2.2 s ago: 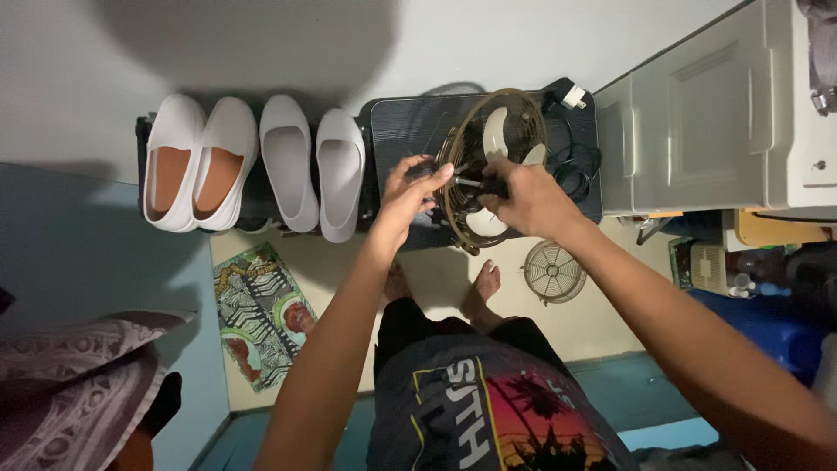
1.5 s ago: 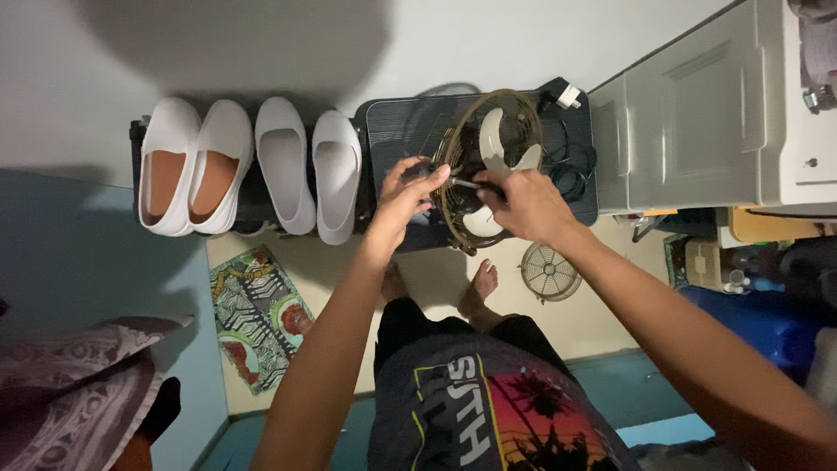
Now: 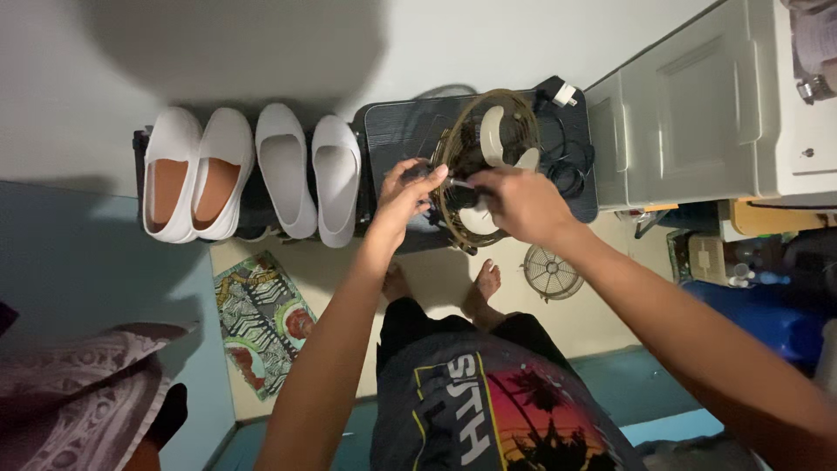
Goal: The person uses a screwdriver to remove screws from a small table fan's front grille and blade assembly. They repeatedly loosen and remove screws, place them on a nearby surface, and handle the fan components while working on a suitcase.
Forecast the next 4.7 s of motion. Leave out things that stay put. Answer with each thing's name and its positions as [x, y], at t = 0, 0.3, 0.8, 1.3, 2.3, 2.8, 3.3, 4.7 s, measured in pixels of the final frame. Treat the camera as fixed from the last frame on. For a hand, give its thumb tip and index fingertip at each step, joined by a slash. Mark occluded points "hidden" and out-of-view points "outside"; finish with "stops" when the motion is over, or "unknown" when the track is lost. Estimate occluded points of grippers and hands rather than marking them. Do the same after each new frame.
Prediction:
black-handled screwdriver: [476, 188] [478, 195] [474, 192] [474, 188] [467, 188] [455, 174] stops
left hand: [441, 171]/[426, 164] [441, 172]/[429, 168] [440, 172]/[428, 168] [441, 171]/[431, 169] [444, 172]/[419, 156] [425, 169]/[425, 170] stops
right hand: [480, 202]/[470, 179] [481, 181]/[474, 196] [472, 203]/[469, 174] [487, 218]/[462, 181] [470, 197]/[463, 187] [462, 174]/[468, 178] [449, 176]/[474, 186] [472, 191]/[468, 181]

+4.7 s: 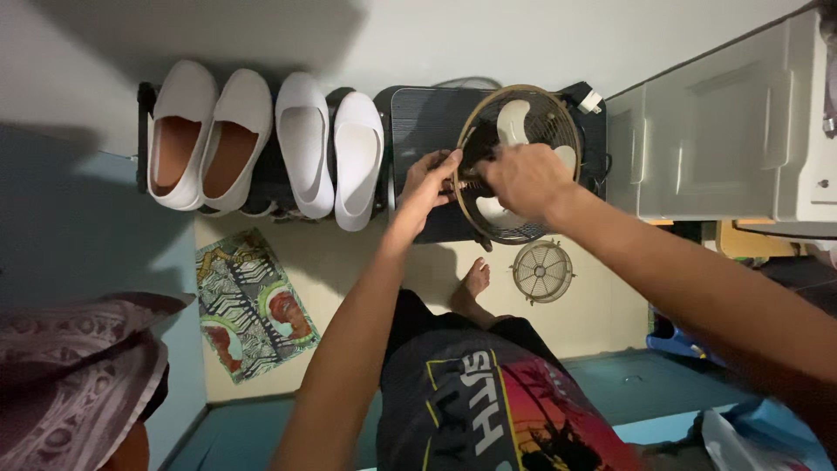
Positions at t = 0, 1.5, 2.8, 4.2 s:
small table fan with white blades: [519, 165] [520, 167] [519, 167] [524, 186]
black-handled screwdriver: [481, 167] [480, 175] [499, 171] [744, 143]
right hand: [504, 187]/[499, 176] [504, 190]/[485, 179] [502, 184]/[510, 169] [716, 156]/[726, 143]

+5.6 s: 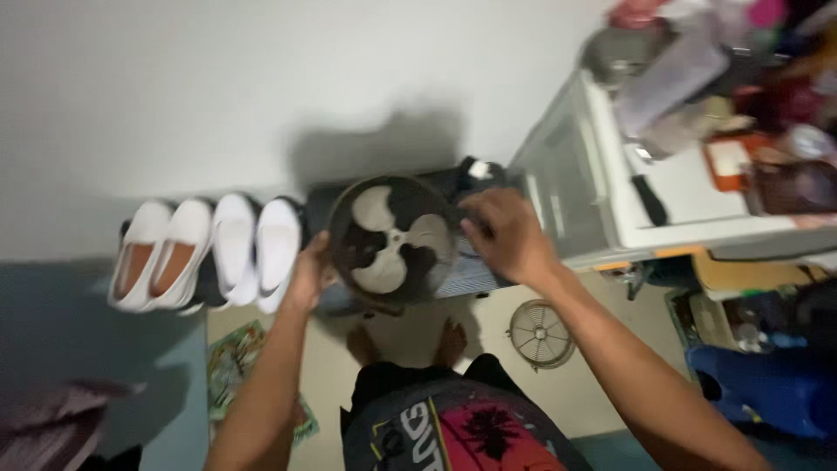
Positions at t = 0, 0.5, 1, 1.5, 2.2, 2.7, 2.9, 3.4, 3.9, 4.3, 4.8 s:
small table fan with white blades: [394, 241] [395, 227] [395, 221] [394, 217] [396, 220] [396, 221] [396, 219] stops
left hand: [325, 232]/[347, 234] [330, 223]/[334, 222] [338, 224]/[350, 225] stops
right hand: [466, 225]/[466, 206] [349, 245]/[344, 237] [351, 238]/[359, 236] [350, 235]/[356, 233] [354, 238]/[359, 235] [358, 256]/[361, 237] [360, 251]/[365, 239] [354, 237]/[362, 237] [362, 241]/[368, 238] stops

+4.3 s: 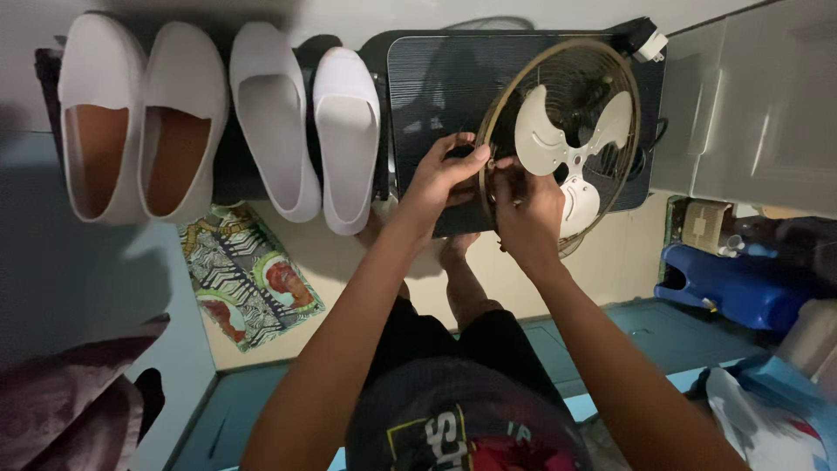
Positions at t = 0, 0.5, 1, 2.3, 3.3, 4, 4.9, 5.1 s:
small table fan with white blades: [564, 147] [565, 146] [554, 161] [510, 179] [523, 168] [521, 173] [537, 169] [533, 166]
small metal screw: [492, 164] [493, 165] [700, 170] outside outside stops
left hand: [481, 147]/[475, 139] [482, 150]/[473, 141] [468, 160]/[464, 143] [462, 166]/[467, 158] [466, 153]/[451, 141] [472, 156]/[457, 142] [485, 142]/[456, 131] [483, 139]/[449, 129]
right hand: [498, 176]/[505, 166] [497, 181]/[505, 171] [708, 183]/[709, 173] outside outside outside outside outside

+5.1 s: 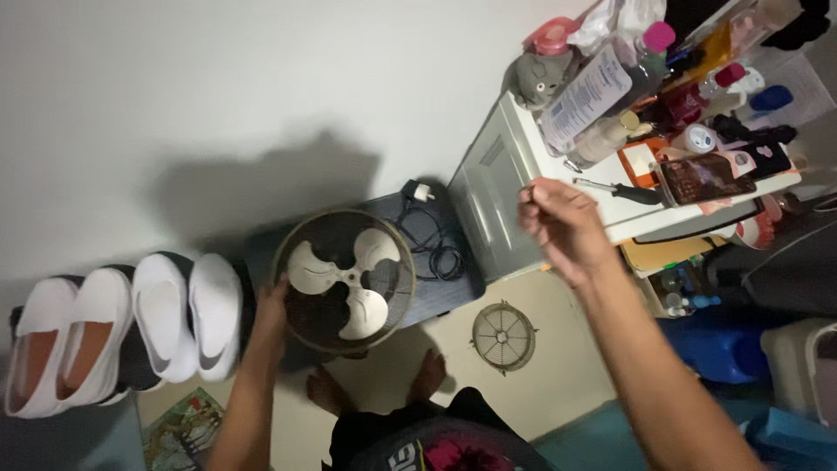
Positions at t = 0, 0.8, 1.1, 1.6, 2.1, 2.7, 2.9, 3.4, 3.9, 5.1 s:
small metal screw: [528, 190] [451, 216] [452, 222] [536, 191] [579, 206] [579, 209] [578, 208] [578, 208] [578, 208] hidden
left hand: [284, 273]/[280, 273] [288, 267]/[305, 267] [283, 264]/[299, 265] [275, 266]/[295, 261] [280, 269]/[302, 260] [279, 270]/[298, 269] [275, 270]/[300, 265] [279, 267]/[299, 269] [272, 268]/[296, 266] [271, 283]/[278, 276]
right hand: [537, 193]/[532, 192] [455, 223]/[443, 215] [455, 238]/[447, 220] [537, 206]/[541, 196] [581, 211]/[586, 203] [586, 220]/[588, 199] [623, 196]/[631, 180] [597, 195]/[600, 185] [600, 184]/[605, 177] [287, 306]/[288, 287]

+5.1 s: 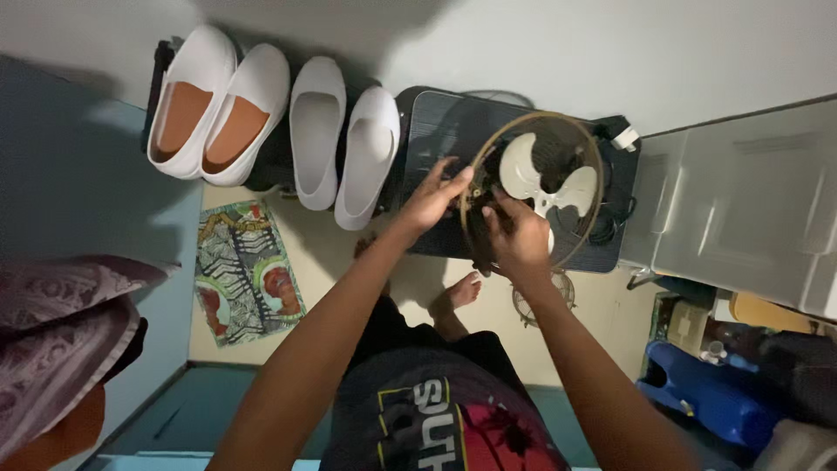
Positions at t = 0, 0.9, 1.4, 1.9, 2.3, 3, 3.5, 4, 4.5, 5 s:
small table fan with white blades: [535, 192] [545, 192] [545, 192] [544, 193] [544, 191] [549, 197] [553, 193] [540, 199] [540, 206] [514, 202]
small metal screw: hidden [487, 193] [485, 193] [486, 195] [490, 200] [550, 201] [570, 192] [613, 212] [770, 295] outside
left hand: [469, 170]/[454, 158] [481, 175]/[471, 166] [481, 174]/[470, 165] [480, 176]/[469, 167] [480, 172]/[468, 163] [484, 172]/[474, 162] [485, 167]/[472, 156] [479, 167]/[472, 162] [474, 177]/[480, 185] [452, 174]/[460, 182]
right hand: [485, 207]/[494, 186] [490, 197]/[495, 195] [485, 199]/[492, 194] [487, 198]/[496, 197] [491, 206]/[499, 203] [550, 208]/[562, 201] [569, 202]/[585, 193] [614, 214]/[634, 209] [775, 303]/[798, 298] outside

